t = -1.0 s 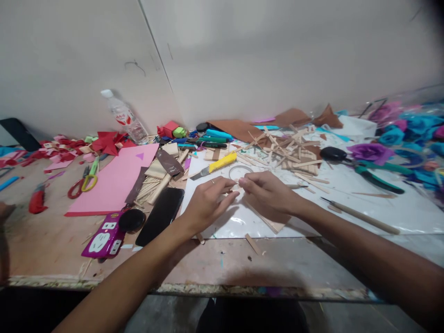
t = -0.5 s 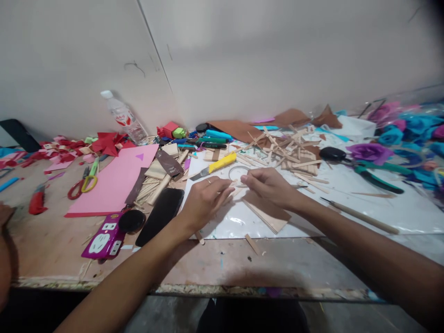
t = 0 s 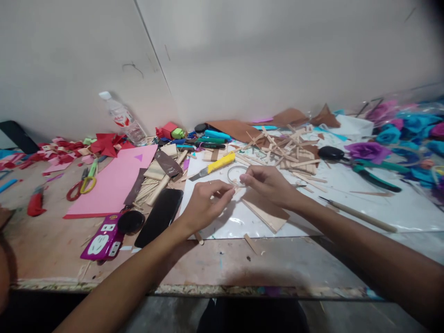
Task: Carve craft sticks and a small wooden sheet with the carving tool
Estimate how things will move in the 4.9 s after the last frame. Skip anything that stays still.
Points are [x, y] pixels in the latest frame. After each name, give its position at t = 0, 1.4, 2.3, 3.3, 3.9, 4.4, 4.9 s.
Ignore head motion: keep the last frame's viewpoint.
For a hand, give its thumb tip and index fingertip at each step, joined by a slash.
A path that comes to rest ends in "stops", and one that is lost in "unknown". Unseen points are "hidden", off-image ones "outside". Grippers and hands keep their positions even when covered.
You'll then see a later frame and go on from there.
wooden craft stick: [236, 186] [236, 193] [194, 169] [220, 180] [223, 180] [221, 176] [202, 170]
wooden craft stick: hidden hidden [223, 188] [237, 166] [238, 166] [239, 167] [223, 189]
left hand: [235, 193]/[236, 195] [244, 195]/[237, 192] [202, 163]/[201, 162] [229, 182]/[226, 181] [228, 181]/[225, 178] [225, 177]/[220, 175] [210, 168]/[207, 165]
right hand: [239, 176]/[254, 189] [252, 190]/[254, 193] [239, 192]/[237, 195] [244, 175]/[242, 163] [247, 175]/[242, 167] [248, 173]/[243, 167] [244, 183]/[237, 179]

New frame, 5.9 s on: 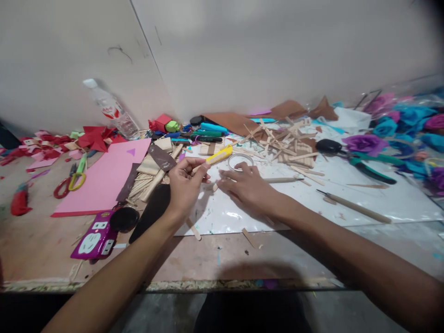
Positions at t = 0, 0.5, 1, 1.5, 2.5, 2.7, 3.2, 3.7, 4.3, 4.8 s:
wooden craft stick: [203, 166] [212, 165] [229, 171] [230, 174] [229, 174] [227, 177] [233, 178] [232, 177] [226, 175] [211, 167]
wooden craft stick: [216, 185] [222, 195] [249, 165] [248, 167] [243, 168] [232, 169] [230, 170] [230, 175] [230, 184] [223, 187]
left hand: [211, 164]/[207, 162] [217, 167]/[213, 163] [225, 174]/[223, 172] [228, 177]/[226, 175] [227, 176]/[224, 173] [229, 178]/[225, 175] [230, 179]/[228, 178] [229, 178]/[225, 176] [229, 183]/[228, 171] [216, 166]/[216, 175]
right hand: [226, 189]/[222, 189] [228, 189]/[229, 193] [246, 156]/[249, 161] [245, 159]/[248, 164] [242, 167]/[237, 170] [233, 177]/[230, 183] [231, 183]/[224, 183] [237, 177]/[240, 183] [236, 176]/[238, 192] [233, 189]/[234, 193]

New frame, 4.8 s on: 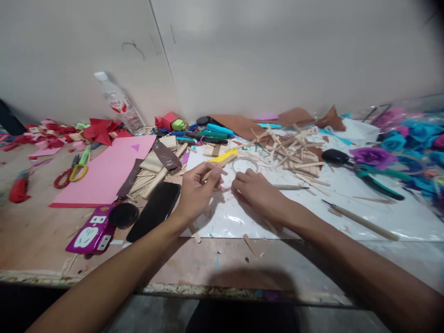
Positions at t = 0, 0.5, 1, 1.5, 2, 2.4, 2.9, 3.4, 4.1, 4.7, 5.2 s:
wooden craft stick: [217, 168] [212, 164] [213, 167] [226, 181] [232, 187] [231, 189] [232, 192] [234, 197] [235, 180] [234, 180] [231, 178]
wooden craft stick: [226, 190] [231, 203] [240, 194] [251, 181] [243, 177] [242, 176] [242, 175] [236, 185] [232, 182] [235, 180] [246, 173]
left hand: [222, 167]/[221, 177] [215, 160]/[219, 167] [213, 159]/[217, 164] [229, 171]/[233, 177] [239, 181]/[240, 187] [237, 180]/[239, 187] [237, 179]/[238, 189] [242, 185]/[242, 194] [241, 187]/[231, 185] [241, 186]/[228, 187] [236, 183]/[222, 182]
right hand: [236, 192]/[237, 196] [236, 199]/[236, 201] [237, 204]/[237, 206] [253, 164]/[254, 150] [254, 166]/[253, 164] [253, 166]/[250, 166] [251, 168]/[251, 169] [241, 180]/[241, 183] [246, 175]/[250, 179] [244, 178]/[244, 182] [255, 168]/[259, 175]

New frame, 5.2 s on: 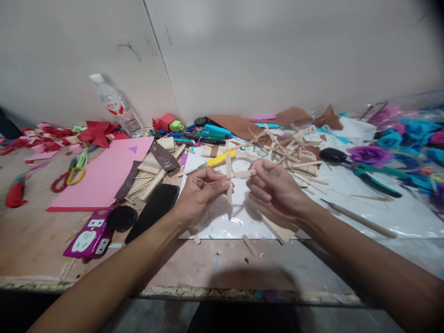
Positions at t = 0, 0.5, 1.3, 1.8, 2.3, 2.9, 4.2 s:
wooden craft stick: [244, 174] [268, 153] [253, 174] [237, 185] [239, 185] [238, 184] [233, 185]
left hand: [234, 184]/[220, 184] [232, 184]/[216, 185] [231, 186]/[216, 185] [236, 191]/[221, 191] [234, 185]/[227, 188] [227, 190]/[229, 191] [230, 195]/[235, 190]
right hand: [253, 169]/[257, 176] [272, 151]/[275, 157] [254, 170]/[254, 167] [243, 183]/[243, 180] [233, 191]/[239, 200] [235, 193]/[245, 205] [242, 195]/[259, 206]

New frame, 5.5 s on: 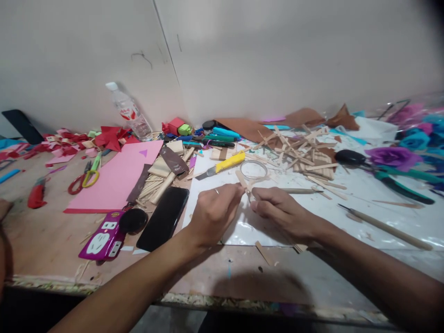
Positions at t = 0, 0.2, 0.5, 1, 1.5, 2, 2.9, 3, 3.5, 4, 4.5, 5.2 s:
wooden craft stick: [244, 185] [244, 185] [247, 184] [249, 192] [250, 194] [249, 195] [244, 174] [241, 176] [241, 178] [240, 178] [240, 178] [246, 173]
wooden craft stick: [250, 189] [250, 189] [252, 188] [252, 183] [258, 188] [254, 192] [256, 185] [254, 188] [252, 184] [251, 186] [253, 186] [259, 174]
left hand: [241, 193]/[239, 201] [239, 195]/[243, 197] [240, 195]/[247, 194] [244, 193]/[244, 195] [248, 195]/[247, 200] [248, 195]/[250, 200] [258, 201]/[256, 184] [254, 193]/[254, 186] [253, 192]/[248, 189] [253, 193]/[248, 191] [254, 193]/[244, 196] [250, 192]/[248, 189]
right hand: [251, 201]/[267, 213] [251, 201]/[269, 213] [252, 200]/[271, 213] [258, 188]/[262, 190] [257, 194]/[254, 193] [259, 197]/[256, 197] [257, 186]/[256, 188] [256, 186]/[255, 189] [255, 186]/[259, 188] [255, 186]/[258, 190] [254, 186]/[261, 190] [256, 182]/[264, 186]

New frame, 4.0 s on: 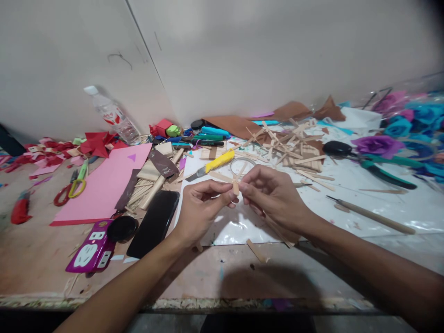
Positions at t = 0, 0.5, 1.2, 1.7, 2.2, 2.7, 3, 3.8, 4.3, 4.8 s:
wooden craft stick: [225, 179] [224, 179] [231, 174] [227, 174] [230, 176] [234, 181] [229, 187] [229, 188] [229, 185] [234, 187]
wooden craft stick: [236, 186] [238, 186] [243, 174] [240, 174] [236, 181] [227, 179] [229, 188] stops
left hand: [239, 193]/[234, 191] [239, 193]/[230, 197] [235, 193]/[233, 189] [233, 193]/[232, 191] [225, 191]/[228, 191] [239, 215]/[216, 156] [242, 222]/[226, 157] [240, 214]/[224, 159] [239, 211]/[228, 162] [239, 214]/[231, 176]
right hand: [238, 187]/[244, 190] [237, 187]/[247, 190] [240, 182]/[248, 185] [239, 184]/[243, 184] [243, 190]/[242, 193] [247, 180]/[246, 184] [247, 188]/[242, 192] [249, 187]/[243, 189] [250, 184]/[243, 186] [252, 185]/[243, 190]

